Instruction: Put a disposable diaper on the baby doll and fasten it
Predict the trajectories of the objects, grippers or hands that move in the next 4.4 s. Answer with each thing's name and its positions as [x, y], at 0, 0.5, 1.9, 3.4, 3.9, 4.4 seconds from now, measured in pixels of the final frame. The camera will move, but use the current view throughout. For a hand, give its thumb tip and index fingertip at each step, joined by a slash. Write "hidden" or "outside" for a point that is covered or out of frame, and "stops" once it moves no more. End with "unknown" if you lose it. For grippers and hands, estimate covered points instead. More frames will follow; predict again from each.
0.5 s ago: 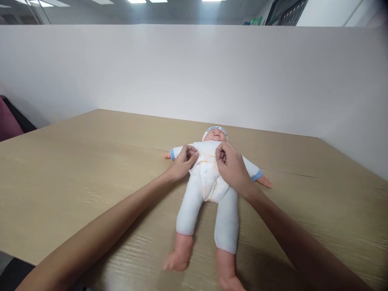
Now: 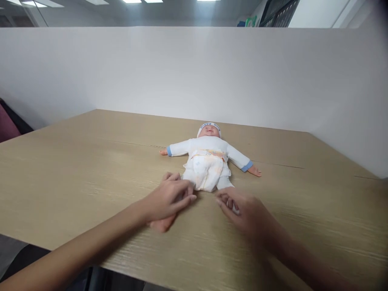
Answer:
baby doll in white outfit: [207, 164] [207, 164] [207, 164] outside outside outside
white disposable diaper: [207, 171] [208, 170] [207, 172] outside outside hidden
left hand: [198, 199]/[192, 199] [202, 187]/[194, 191] [200, 173]/[197, 179] outside outside outside
right hand: [218, 203]/[217, 204] [211, 196]/[209, 192] [214, 184]/[216, 188] [298, 281]/[268, 231] outside outside

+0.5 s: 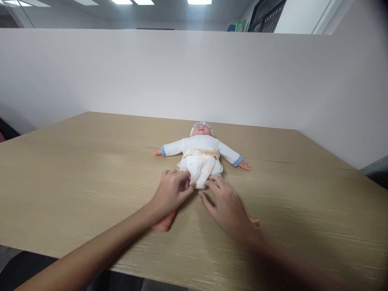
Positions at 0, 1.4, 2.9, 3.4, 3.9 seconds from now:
baby doll in white outfit: [201, 162] [201, 162] outside outside outside
white disposable diaper: [201, 168] [200, 170] outside outside outside
left hand: [196, 184]/[188, 188] [193, 171]/[191, 177] outside outside outside
right hand: [204, 192]/[203, 188] [207, 181]/[209, 185] [281, 262]/[256, 221] outside outside

